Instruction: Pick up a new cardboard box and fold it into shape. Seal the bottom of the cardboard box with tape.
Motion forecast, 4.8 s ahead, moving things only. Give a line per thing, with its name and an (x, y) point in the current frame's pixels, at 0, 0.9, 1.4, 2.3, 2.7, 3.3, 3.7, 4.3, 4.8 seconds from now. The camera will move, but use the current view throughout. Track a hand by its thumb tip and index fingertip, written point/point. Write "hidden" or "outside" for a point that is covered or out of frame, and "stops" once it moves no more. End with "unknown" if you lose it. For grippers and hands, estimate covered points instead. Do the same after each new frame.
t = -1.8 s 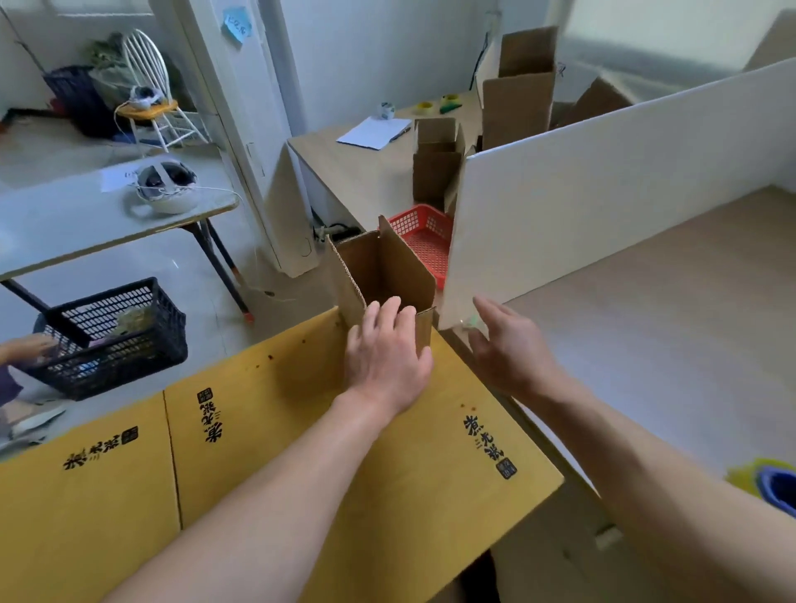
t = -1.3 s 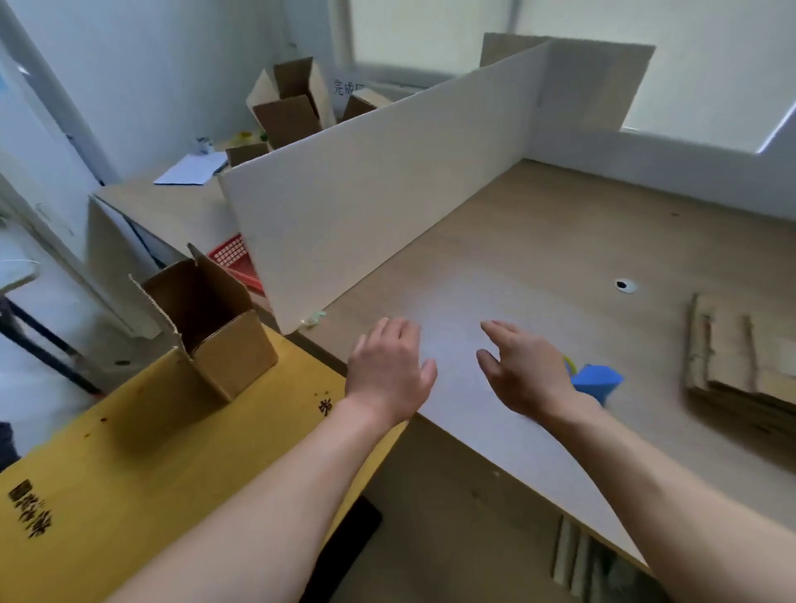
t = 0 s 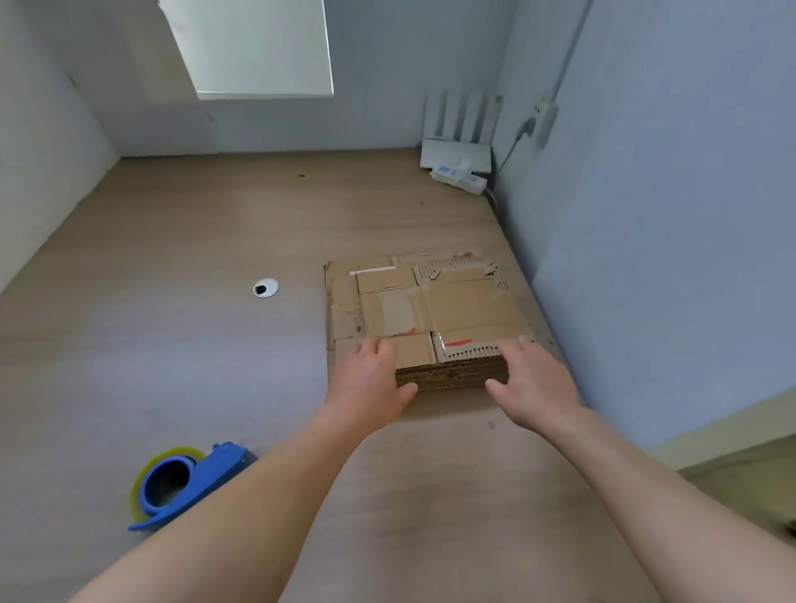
small cardboard box with red mark: (438, 311) (472, 295) (452, 412) (422, 507) (435, 492) (390, 496) (349, 505) (326, 510) (339, 516)
blue tape dispenser with yellowish tape roll: (189, 484) (189, 484) (189, 484) (189, 484) (189, 484) (189, 484) (189, 484) (190, 478) (230, 444)
left hand: (413, 381)/(392, 344) (410, 343)/(404, 324) (354, 386)/(361, 377) (381, 479)/(320, 421) (382, 459)/(375, 433) (354, 460)/(351, 458) (337, 458)/(335, 458) (214, 504)/(188, 476) (224, 489)/(196, 483)
right hand: (489, 378)/(497, 343) (525, 330)/(515, 300) (520, 331)/(524, 343) (449, 445)/(470, 455) (451, 426)/(454, 393) (418, 436)/(422, 414) (393, 448)/(403, 437) (370, 467)/(386, 457) (375, 461)/(385, 465)

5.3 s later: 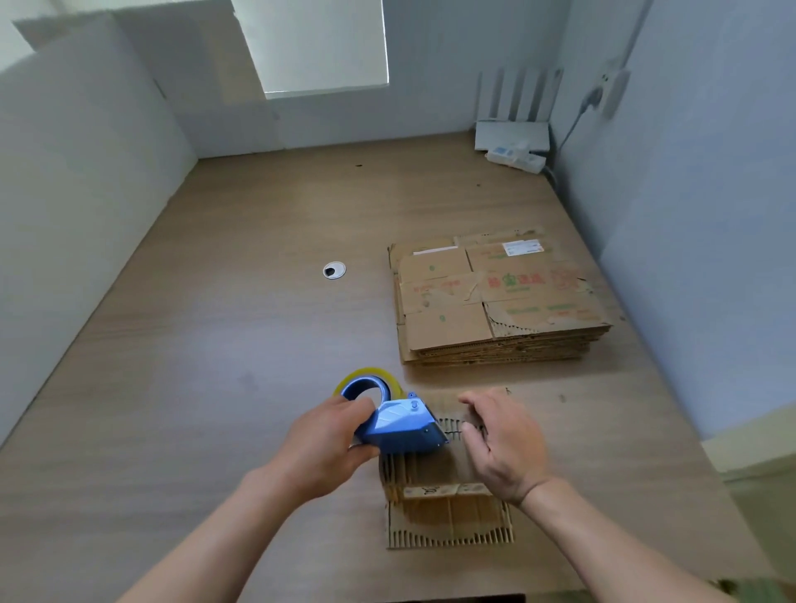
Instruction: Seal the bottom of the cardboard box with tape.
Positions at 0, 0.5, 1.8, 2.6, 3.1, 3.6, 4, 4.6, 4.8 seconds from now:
blue tape dispenser with yellowish tape roll: (391, 413) (399, 415) (399, 418) (370, 415) (310, 427) (308, 425) (305, 430) (297, 422) (296, 428)
left hand: (379, 443)/(360, 429) (387, 438)/(379, 423) (424, 416)/(398, 398) (389, 409)/(365, 404) (327, 422)/(301, 416) (326, 421)/(299, 413) (320, 426)/(295, 419) (309, 433)/(293, 425) (298, 441)/(285, 422)
right hand: (463, 422)/(458, 404) (456, 414)/(458, 425) (518, 427)/(520, 443) (479, 413)/(501, 373) stops

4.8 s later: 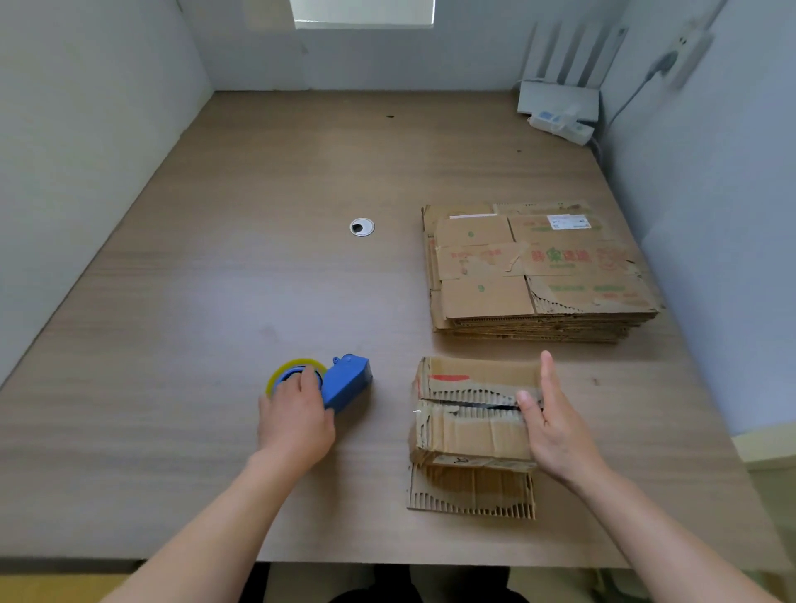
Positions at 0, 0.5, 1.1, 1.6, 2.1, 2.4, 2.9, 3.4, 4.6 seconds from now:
small cardboard box with red mark: (474, 428) (477, 425) (498, 427) (523, 458) (503, 454) (484, 444) (463, 442) (468, 442) (489, 433)
blue tape dispenser with yellowish tape roll: (320, 387) (315, 393) (315, 393) (315, 393) (315, 393) (315, 393) (318, 388) (318, 388) (411, 322)
left hand: (325, 400)/(311, 380) (442, 379)/(409, 353) (488, 397)/(429, 357) (520, 404)/(451, 360) (474, 382)/(460, 355) (405, 392)/(369, 351) (323, 414)/(312, 399) (325, 409)/(314, 402) (398, 341)/(380, 326)
right hand: (519, 390)/(544, 350) (523, 387)/(542, 350) (529, 403)/(536, 400) (533, 482)/(542, 418) (505, 462)/(514, 396) (494, 458)/(520, 389) (468, 408)/(480, 350) (452, 378)/(460, 357) (483, 315)/(481, 321)

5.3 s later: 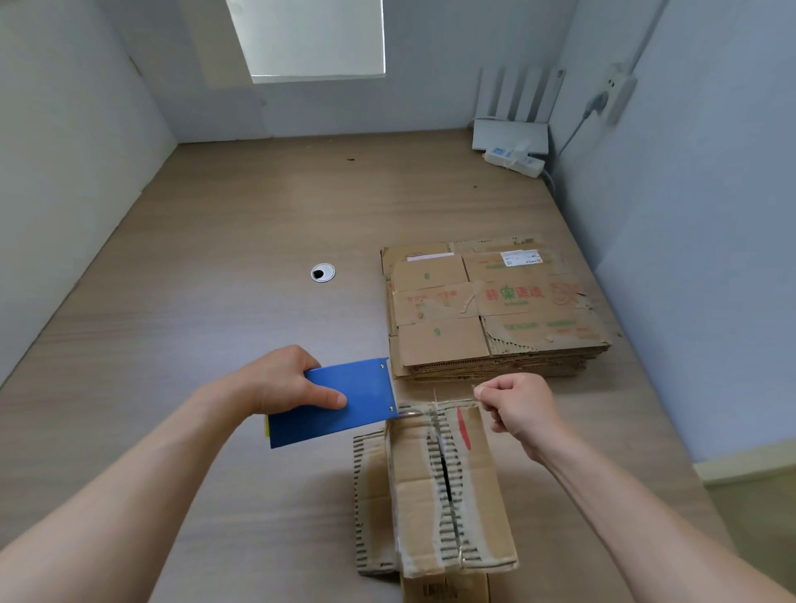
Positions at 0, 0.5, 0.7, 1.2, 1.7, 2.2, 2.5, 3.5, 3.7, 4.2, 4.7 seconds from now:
small cardboard box with red mark: (444, 495) (444, 495) (439, 497) (434, 505) (432, 506) (429, 507) (434, 509) (443, 502) (443, 500) (428, 505) (452, 480)
blue tape dispenser with yellowish tape roll: (328, 403) (333, 408) (335, 410) (306, 421) (303, 430) (269, 432) (267, 438) stops
left hand: (343, 400)/(319, 401) (346, 406)/(323, 404) (348, 406)/(324, 405) (316, 423)/(294, 419) (318, 423)/(291, 417) (277, 453)/(263, 438) (428, 432)/(432, 410) (412, 413)/(420, 417) (407, 400)/(410, 406) (429, 496)/(421, 437) (420, 421)/(395, 397)
right hand: (477, 397)/(474, 405) (452, 397)/(468, 351) (424, 443)/(440, 391) (425, 452)/(438, 396) (422, 451)/(440, 395) (421, 451)/(439, 396) (424, 448)/(437, 400) (449, 407)/(443, 420) (458, 402)/(447, 422) (476, 433)/(473, 455) (509, 505)/(522, 518)

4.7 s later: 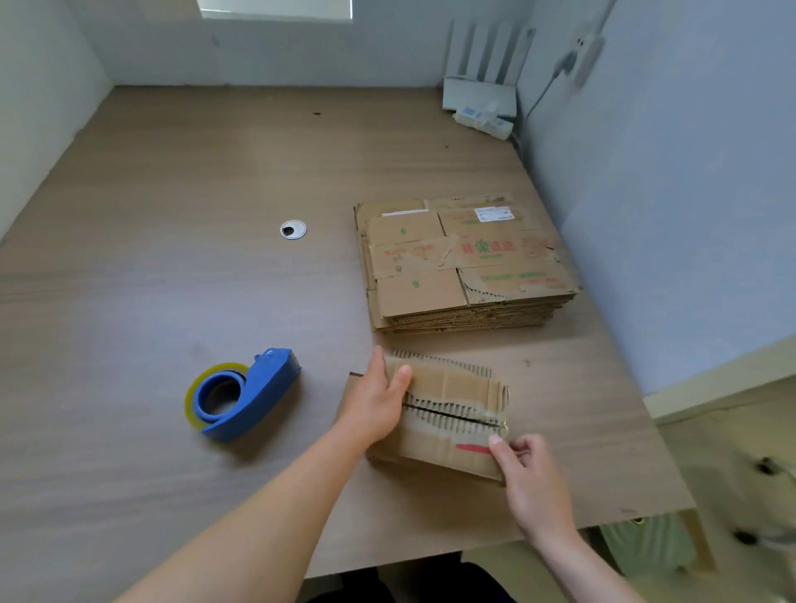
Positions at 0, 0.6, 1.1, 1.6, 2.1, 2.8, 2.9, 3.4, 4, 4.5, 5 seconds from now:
small cardboard box with red mark: (438, 416) (465, 427) (475, 435) (425, 439) (417, 439) (437, 435) (437, 435) (437, 435) (437, 435) (437, 435) (416, 452)
blue tape dispenser with yellowish tape roll: (243, 393) (243, 393) (243, 393) (247, 390) (264, 364) (357, 339) (359, 343) (295, 353) (293, 371) (296, 377) (298, 380)
left hand: (404, 365)/(378, 346) (411, 389)/(360, 363) (426, 398)/(417, 366) (272, 410)/(233, 383) (259, 393)/(249, 381) (328, 373)/(330, 347) (327, 371)/(332, 343) (293, 343)/(285, 343) (294, 361)/(285, 362) (299, 369)/(289, 366) (301, 370)/(286, 368)
right hand: (490, 434)/(501, 446) (454, 436)/(457, 372) (433, 384)/(425, 350) (427, 386)/(425, 363) (424, 380)/(430, 347) (415, 337)/(418, 347) (425, 339)/(429, 352) (471, 360)/(474, 370) (458, 379)/(478, 359) (397, 390)/(416, 330) (391, 427)/(416, 364)

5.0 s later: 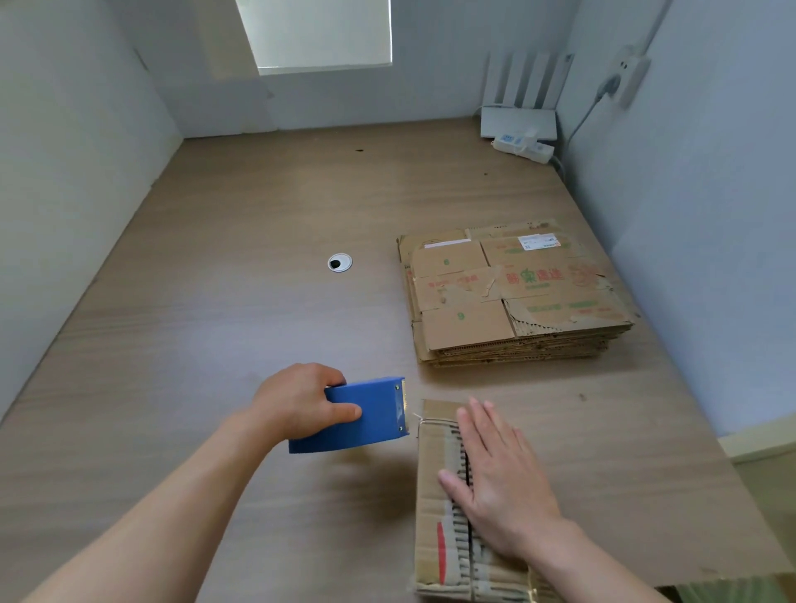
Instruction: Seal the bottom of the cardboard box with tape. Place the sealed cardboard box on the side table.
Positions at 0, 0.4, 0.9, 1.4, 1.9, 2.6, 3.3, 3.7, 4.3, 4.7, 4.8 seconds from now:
small cardboard box with red mark: (473, 504) (467, 506) (461, 504) (474, 500) (475, 499) (473, 510) (468, 522) (486, 563) outside (593, 584) (577, 576)
blue tape dispenser with yellowish tape roll: (348, 415) (311, 408) (292, 426) stops
left hand: (352, 407)/(337, 403) (320, 407)/(300, 407) (414, 420)/(401, 377) (440, 433)/(430, 398) (455, 408)/(446, 437) (438, 407)/(445, 435) (462, 443)/(419, 395) (418, 409)/(446, 429) (557, 545)/(471, 470) (471, 532)/(478, 509) (469, 545)/(482, 504)
right hand: (441, 468)/(464, 402) (441, 469)/(466, 403) (442, 468)/(463, 402) (463, 448)/(499, 403) (488, 416)/(485, 444) (501, 419)/(480, 420) (497, 433)/(485, 429) (548, 431)/(487, 461) (585, 502)/(567, 485) (587, 513)/(605, 420) (565, 466)/(569, 388)

